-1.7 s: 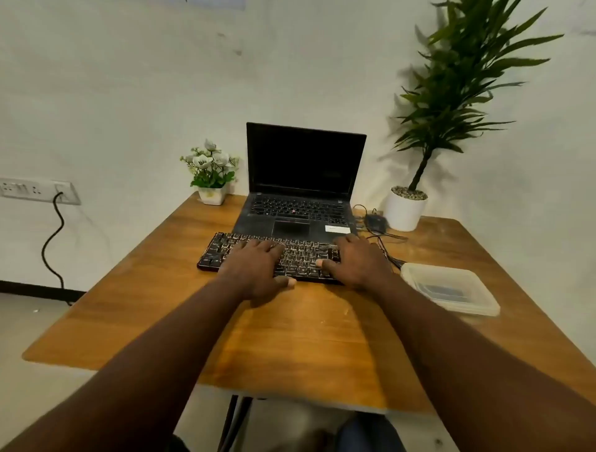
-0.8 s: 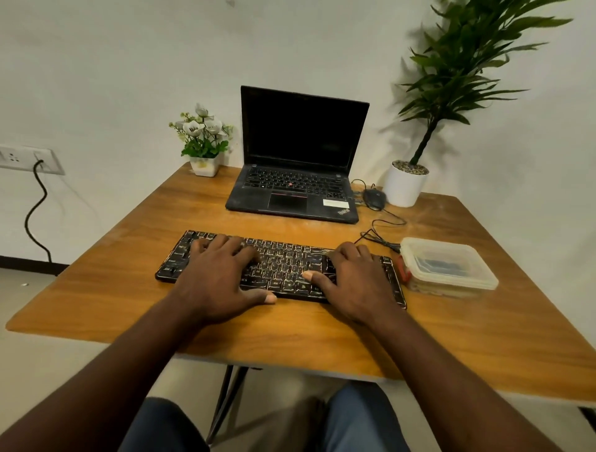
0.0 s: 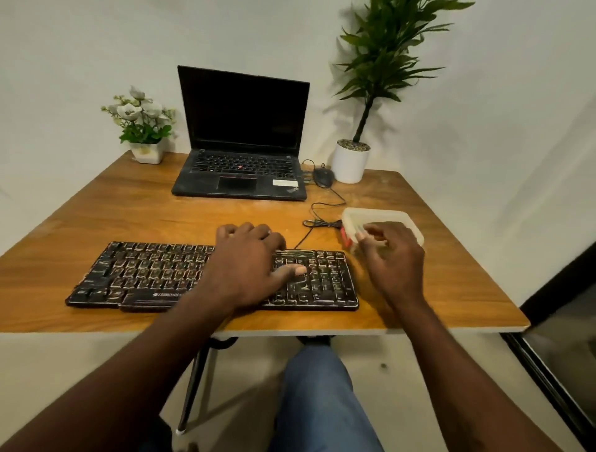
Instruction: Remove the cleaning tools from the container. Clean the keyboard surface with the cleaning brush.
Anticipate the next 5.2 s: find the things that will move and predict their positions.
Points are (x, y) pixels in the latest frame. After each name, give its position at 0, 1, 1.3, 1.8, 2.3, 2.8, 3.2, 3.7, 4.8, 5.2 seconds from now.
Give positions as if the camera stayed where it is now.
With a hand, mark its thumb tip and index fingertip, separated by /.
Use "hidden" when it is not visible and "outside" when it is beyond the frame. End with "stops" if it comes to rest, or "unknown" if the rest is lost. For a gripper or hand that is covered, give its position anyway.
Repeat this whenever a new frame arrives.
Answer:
translucent plastic container lid: (382, 224) (389, 213) (371, 204) (367, 213) stops
black cleaning brush: (380, 235) (380, 235) (380, 235) (386, 243) (382, 243) (390, 214) (395, 213) (367, 230) (198, 227) (112, 212)
left hand: (305, 263)/(286, 246) (387, 210)/(366, 220) (362, 198)/(351, 207) (392, 242)/(373, 227) (386, 249)/(368, 232) (398, 225)/(369, 204) (400, 224)/(367, 203) (372, 250)/(336, 216) (103, 254)/(93, 233) (82, 255)/(95, 254)
right hand: (361, 236)/(367, 226) (410, 242)/(443, 226) (410, 243)/(426, 235) (409, 245)/(424, 237) (409, 244)/(424, 237) (425, 210)/(450, 209) (387, 209)/(397, 204) (352, 234)/(374, 210) (181, 233)/(204, 201) (102, 228)/(102, 178)

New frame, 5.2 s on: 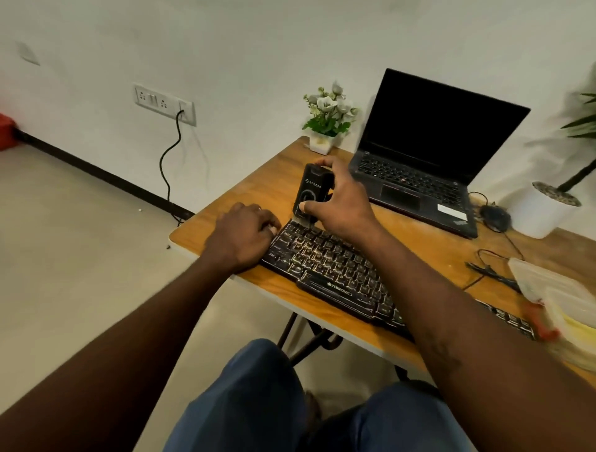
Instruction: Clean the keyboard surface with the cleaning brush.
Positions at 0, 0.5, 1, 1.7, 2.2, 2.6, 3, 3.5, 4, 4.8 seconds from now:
black cleaning brush: (312, 194) (292, 194) (304, 191) (296, 194) (300, 190) (325, 191) (312, 191) (301, 188) (303, 186) (314, 193)
left hand: (274, 222)/(279, 224) (273, 223)/(278, 224) (277, 222)/(278, 224) (276, 223)/(278, 225) (277, 223)/(278, 227) (285, 208)/(273, 232) (288, 214)/(274, 230) stops
right hand: (302, 206)/(318, 162) (289, 210)/(289, 167) (299, 209)/(299, 166) (294, 212)/(290, 169) (297, 207)/(298, 165) (320, 207)/(320, 168) (309, 209)/(307, 167) (299, 204)/(294, 162) (301, 205)/(297, 162) (309, 209)/(315, 168)

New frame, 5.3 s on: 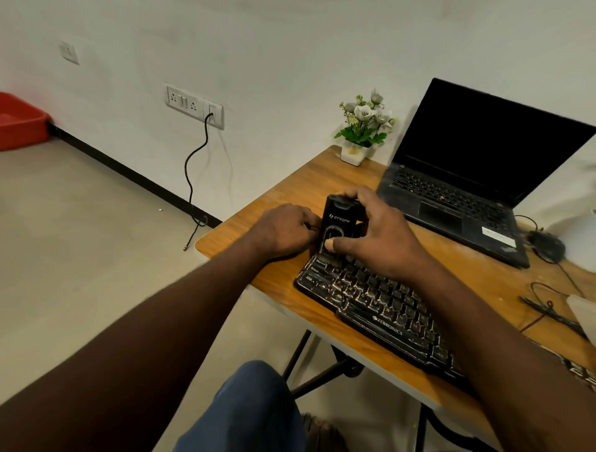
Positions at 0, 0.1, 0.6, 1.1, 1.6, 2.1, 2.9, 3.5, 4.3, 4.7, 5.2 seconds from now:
black cleaning brush: (340, 226) (343, 223) (325, 239) (327, 240) (329, 230) (305, 263) (315, 274) (328, 258) (309, 259) (311, 260) (373, 291)
left hand: (317, 232)/(322, 238) (320, 234)/(325, 239) (313, 233)/(309, 237) (314, 234)/(313, 239) (316, 235)/(315, 238) (313, 236)/(309, 237) (323, 240)/(320, 242) (309, 255)/(315, 264) (290, 247)/(301, 256) (293, 250)/(305, 257) (297, 242)/(323, 244)
right hand: (332, 240)/(342, 196) (335, 239)/(347, 194) (317, 255)/(321, 209) (317, 259)/(324, 214) (321, 247)/(327, 203) (298, 279)/(297, 227) (307, 291)/(308, 232) (315, 272)/(339, 219) (296, 279)/(313, 233) (300, 279)/(312, 235) (361, 312)/(370, 265)

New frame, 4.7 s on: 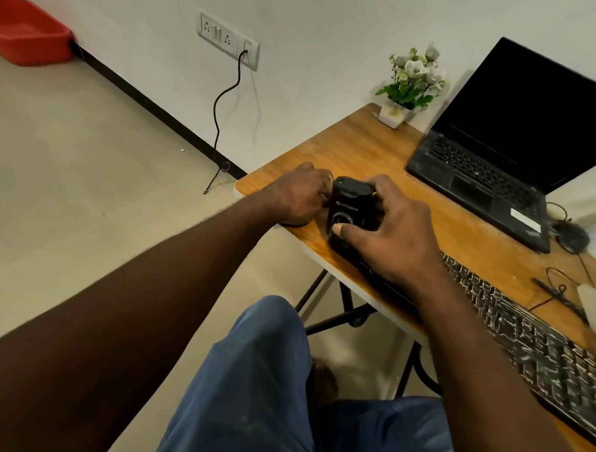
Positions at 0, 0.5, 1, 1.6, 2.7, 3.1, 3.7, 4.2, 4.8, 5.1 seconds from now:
black cleaning brush: (349, 212) (405, 247) (405, 221) (401, 217) (390, 199) (379, 215) (381, 211) (386, 215) (411, 183) (395, 190)
left hand: (325, 202)/(336, 211) (332, 195)/(356, 200) (345, 210)/(356, 197) (347, 210)/(354, 200) (353, 206)/(354, 201) (350, 204)/(351, 202) (348, 206)/(355, 206) (352, 207)/(352, 209) (352, 204)/(355, 202) (352, 205)/(355, 202)
right hand: (336, 228)/(354, 188) (390, 264)/(408, 223) (389, 235)/(414, 208) (384, 229)/(407, 200) (379, 217)/(399, 191) (371, 234)/(381, 207) (374, 232)/(382, 211) (381, 235)/(381, 210) (410, 194)/(414, 147) (395, 206)/(395, 153)

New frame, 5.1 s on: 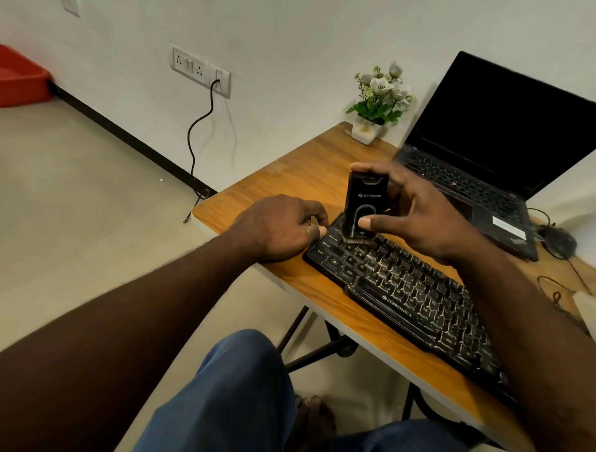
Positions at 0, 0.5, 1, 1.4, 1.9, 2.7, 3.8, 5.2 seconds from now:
black cleaning brush: (364, 205) (354, 219) (378, 234) (378, 230) (382, 218) (387, 217) (369, 205) (394, 211)
left hand: (322, 225)/(326, 221) (324, 224)/(330, 216) (323, 225)/(327, 221) (325, 225)/(329, 222) (323, 223)/(326, 222) (328, 217)/(326, 221) (333, 213)/(329, 220) (334, 209)/(328, 212)
right hand: (367, 223)/(360, 166) (358, 240)/(342, 181) (383, 254)/(363, 201) (385, 248)/(365, 197) (383, 238)/(367, 190) (388, 237)/(373, 185) (367, 223)/(358, 172) (393, 230)/(377, 187)

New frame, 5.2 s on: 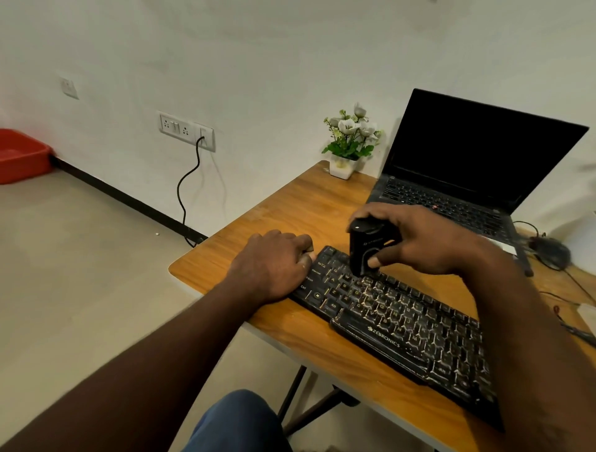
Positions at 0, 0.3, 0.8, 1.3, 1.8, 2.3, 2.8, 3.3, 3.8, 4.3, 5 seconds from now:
black cleaning brush: (370, 245) (329, 227) (359, 222) (365, 227) (371, 232) (394, 235) (382, 237) (385, 234) (373, 232) (359, 231) (344, 225)
right hand: (372, 264)/(349, 223) (332, 244)/(313, 203) (364, 235)/(348, 202) (369, 240)/(360, 216) (376, 245)/(364, 215) (398, 251)/(385, 217) (382, 251)/(367, 202) (382, 250)/(370, 200) (370, 246)/(353, 196) (357, 243)/(345, 192) (344, 236)/(333, 186)

